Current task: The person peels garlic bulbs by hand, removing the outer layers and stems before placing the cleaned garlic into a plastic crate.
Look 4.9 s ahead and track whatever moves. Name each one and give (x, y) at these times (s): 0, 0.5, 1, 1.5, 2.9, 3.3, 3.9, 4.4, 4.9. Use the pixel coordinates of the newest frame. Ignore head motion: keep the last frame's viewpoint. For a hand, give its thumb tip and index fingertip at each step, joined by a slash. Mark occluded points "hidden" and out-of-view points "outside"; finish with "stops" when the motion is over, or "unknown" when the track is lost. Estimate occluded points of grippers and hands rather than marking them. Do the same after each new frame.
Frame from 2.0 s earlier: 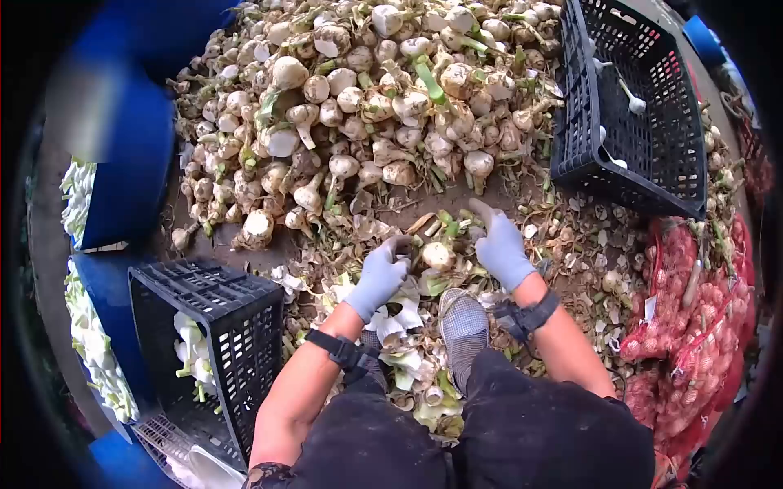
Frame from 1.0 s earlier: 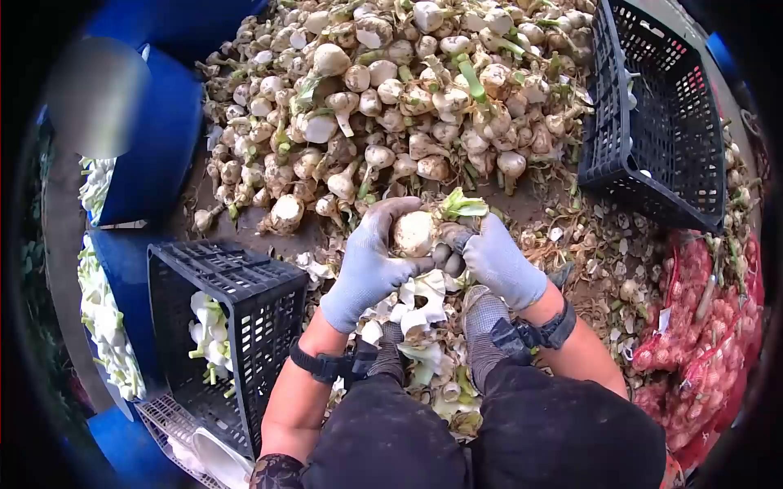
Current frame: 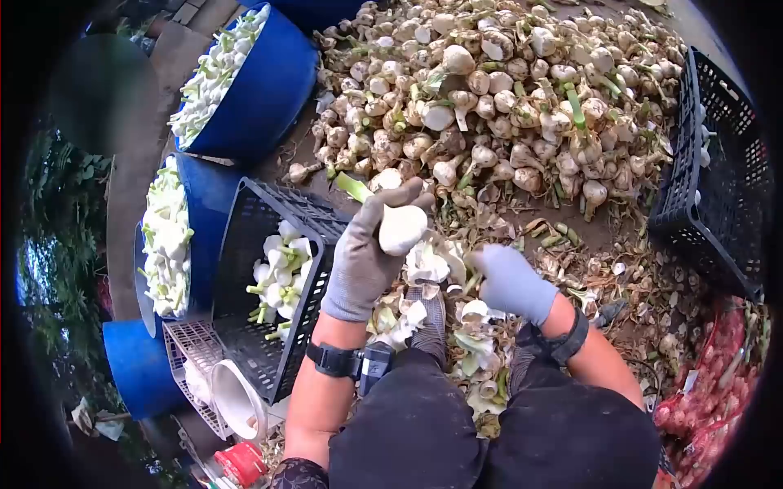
garlic bulb: (400, 227) (209, 281) hidden hidden hidden hidden hidden hidden hidden
garlic bulb: (527, 180) (525, 169) (458, 233) (457, 238) (400, 254) (391, 236) hidden hidden hidden
garlic bulb: hidden hidden (520, 178) (520, 178) (520, 178) (520, 178) (520, 175) (466, 226) (465, 214)
left hand: (372, 197)/(405, 188) (273, 250)/(250, 217) (466, 257)/(463, 215) (456, 255)/(454, 207) (357, 222)/(394, 222) (357, 221)/(371, 204) (348, 230)/(331, 193) (477, 246)/(467, 201) (456, 220)/(463, 196)
right hand: (485, 287)/(471, 278) (528, 199)/(517, 171) (488, 230)/(483, 220) (494, 235)/(492, 233) (470, 278)/(471, 265) (423, 229)/(421, 216) (529, 194)/(511, 177) (477, 216)/(481, 227) (487, 233)/(488, 219)

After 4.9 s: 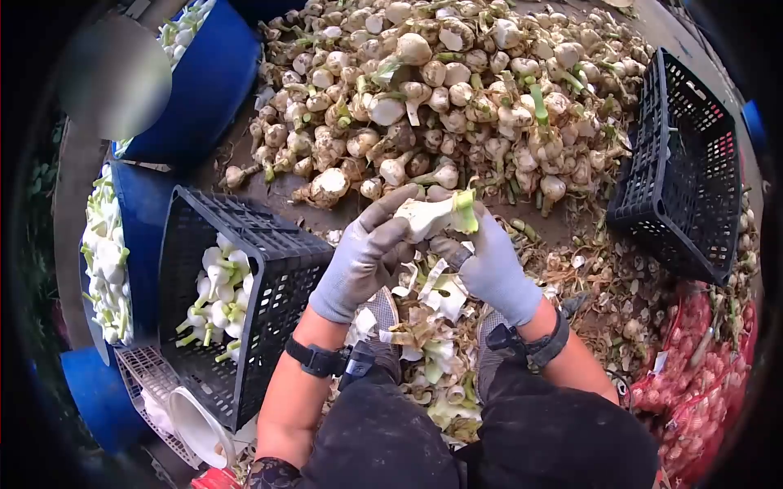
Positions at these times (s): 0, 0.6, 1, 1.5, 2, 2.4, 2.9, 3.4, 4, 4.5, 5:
garlic bulb: (422, 219) (393, 235) (367, 212) (332, 243) (390, 239) (401, 241) (400, 266) (410, 252) (425, 258) (442, 254) (526, 217)
garlic bulb: hidden (452, 199) (452, 199) (446, 199) (419, 223) (421, 224) (434, 229) (438, 226) (459, 237) (488, 221) (583, 189)
left hand: (414, 228)/(418, 198) (377, 195)/(403, 210) (340, 194)/(367, 188) (337, 216)/(340, 212) (415, 236)/(413, 214) (436, 240)/(422, 206) (425, 239)/(429, 204) (427, 224)/(416, 197) (459, 243)/(456, 224) (469, 207)/(473, 199) (560, 153)/(560, 155)
right hand: (446, 238)/(446, 223) (443, 266)/(437, 256) (404, 262)/(401, 243) (457, 214)/(446, 201) (453, 218)/(442, 207) (455, 208)/(442, 215) (463, 232)/(459, 234) (458, 241)/(448, 233) (478, 235)/(476, 224) (493, 258)/(485, 228) (523, 245)/(521, 243)

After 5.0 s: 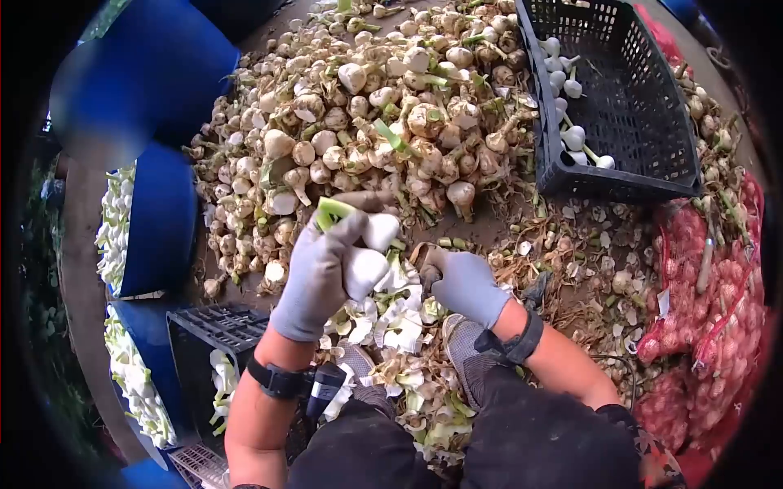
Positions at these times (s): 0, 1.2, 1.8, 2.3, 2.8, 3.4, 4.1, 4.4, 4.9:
garlic bulb with long green stem: (401, 147) (354, 272) (332, 278) (340, 307) (336, 311) (309, 290) (264, 298) (192, 329) hidden
garlic bulb: (355, 244) (355, 244) (355, 244) (355, 244) (355, 244) (355, 244) (355, 244) (355, 244) (366, 266)
left hand: (357, 204)/(377, 196) (351, 295)/(333, 248) (301, 292)/(310, 253) (301, 291)/(315, 282) (322, 314)/(324, 296) (266, 284)/(286, 267) (212, 303)/(231, 288) (177, 333)/(170, 322) (340, 311)/(317, 276)
right hand: (427, 271)/(428, 268) (344, 258)/(352, 270) (344, 277)/(343, 268) (354, 324)/(339, 317) (368, 318)/(348, 305) (312, 322)/(313, 303) (269, 334)/(271, 315) (309, 381)/(300, 380) (360, 263)/(365, 261)

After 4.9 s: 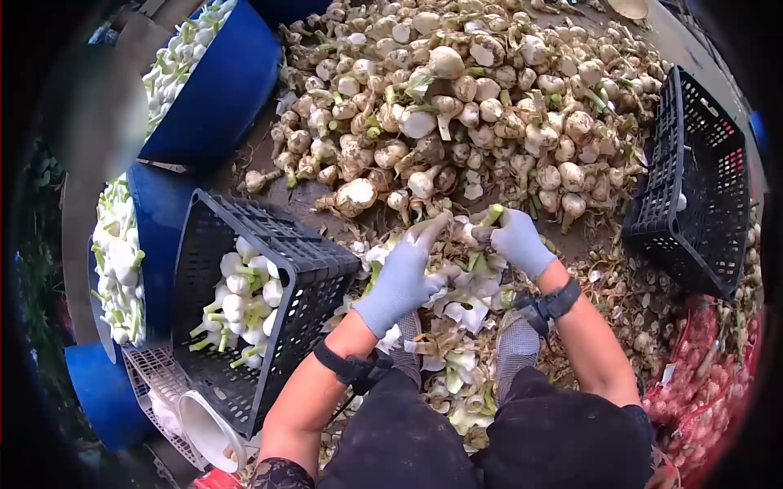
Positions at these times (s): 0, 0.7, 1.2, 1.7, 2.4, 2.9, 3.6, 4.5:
garlic bulb: (480, 230) (476, 238) (470, 233) (455, 233) (455, 177) (679, 201) stops
garlic bulb: (573, 207) (573, 207) (573, 207) (573, 207) (573, 207) (571, 204) (514, 242) (487, 228)
left hand: (453, 267)/(450, 219) (483, 233)/(489, 215) (478, 225)/(484, 203) (470, 209)/(469, 202) (497, 131)/(523, 143) (581, 181)/(573, 175) (536, 265)/(534, 217) (508, 201)/(500, 184)
right hand: (480, 224)/(479, 225) (514, 237)/(501, 234) (509, 240)/(506, 237) (502, 256)/(492, 240) (519, 306)/(512, 296) (571, 216)/(584, 200) (543, 237)/(536, 252) (528, 250)/(517, 238)

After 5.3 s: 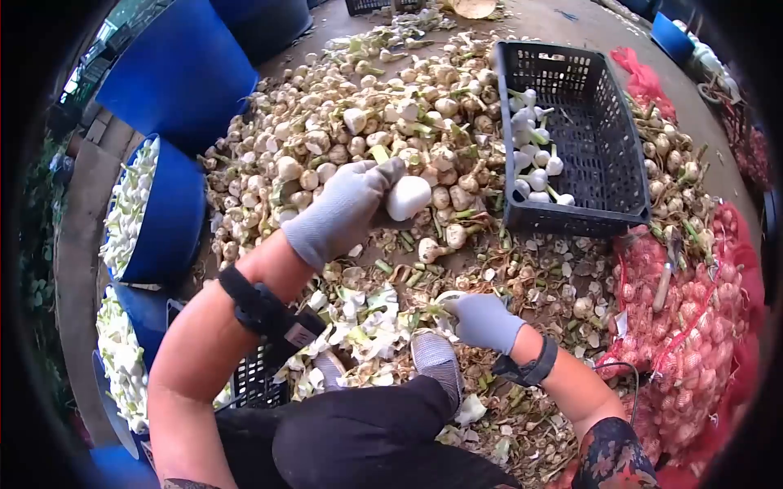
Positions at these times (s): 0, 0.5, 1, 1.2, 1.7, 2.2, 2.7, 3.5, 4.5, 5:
garlic bulb: (407, 196) (544, 111) stops
garlic bulb: (455, 235) (455, 235) (424, 268) (414, 264) (415, 263) (414, 289) (381, 294) (190, 333) hidden hidden
garlic bulb: (428, 249) (428, 249) (428, 249) (428, 249) (428, 249) (428, 249) (428, 249) (427, 249) (421, 279) (401, 286)
left hand: (412, 167)/(418, 164) (425, 233)/(427, 234) (435, 280)/(426, 245) (419, 268)/(410, 239) (405, 248)/(400, 237) (382, 263)/(403, 265) (356, 267)/(372, 270) (195, 348)/(204, 313) (427, 281)/(418, 255) (391, 263)/(396, 261)
right hand: (448, 326)/(442, 314) (452, 244)/(456, 221) (433, 252)/(430, 265) (434, 263)/(434, 270) (438, 285)/(428, 277) (471, 274)/(472, 268) (413, 295)/(400, 271) (438, 266)/(430, 254) (442, 281)/(436, 274) (423, 293)/(414, 287)

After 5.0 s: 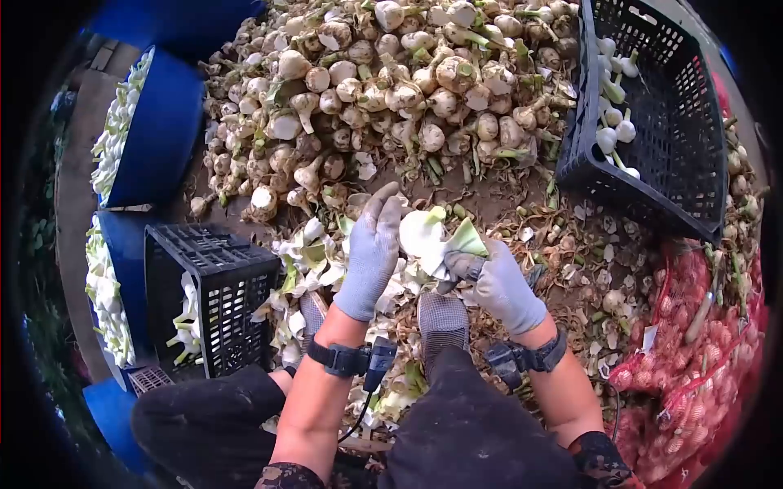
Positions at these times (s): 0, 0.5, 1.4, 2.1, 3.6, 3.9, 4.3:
garlic bulb: (420, 232) (294, 208) hidden hidden hidden hidden hidden
garlic bulb: hidden hidden (427, 233) (446, 219) (696, 136) (640, 143) (640, 143)
garlic bulb: hidden hidden hidden hidden hidden (528, 162) (468, 194)
left hand: (412, 204)/(419, 199) (235, 213)/(267, 183) (435, 252)/(434, 206) (429, 201)/(446, 198) (542, 43)/(524, 30) (459, 207)/(461, 172) (465, 252)/(467, 215)
right hand: (450, 252)/(438, 241) (450, 297)/(448, 286) (438, 218)/(433, 230) (470, 235)/(462, 225) (522, 167)/(524, 148) (529, 194)/(524, 170) (499, 198)/(490, 187)

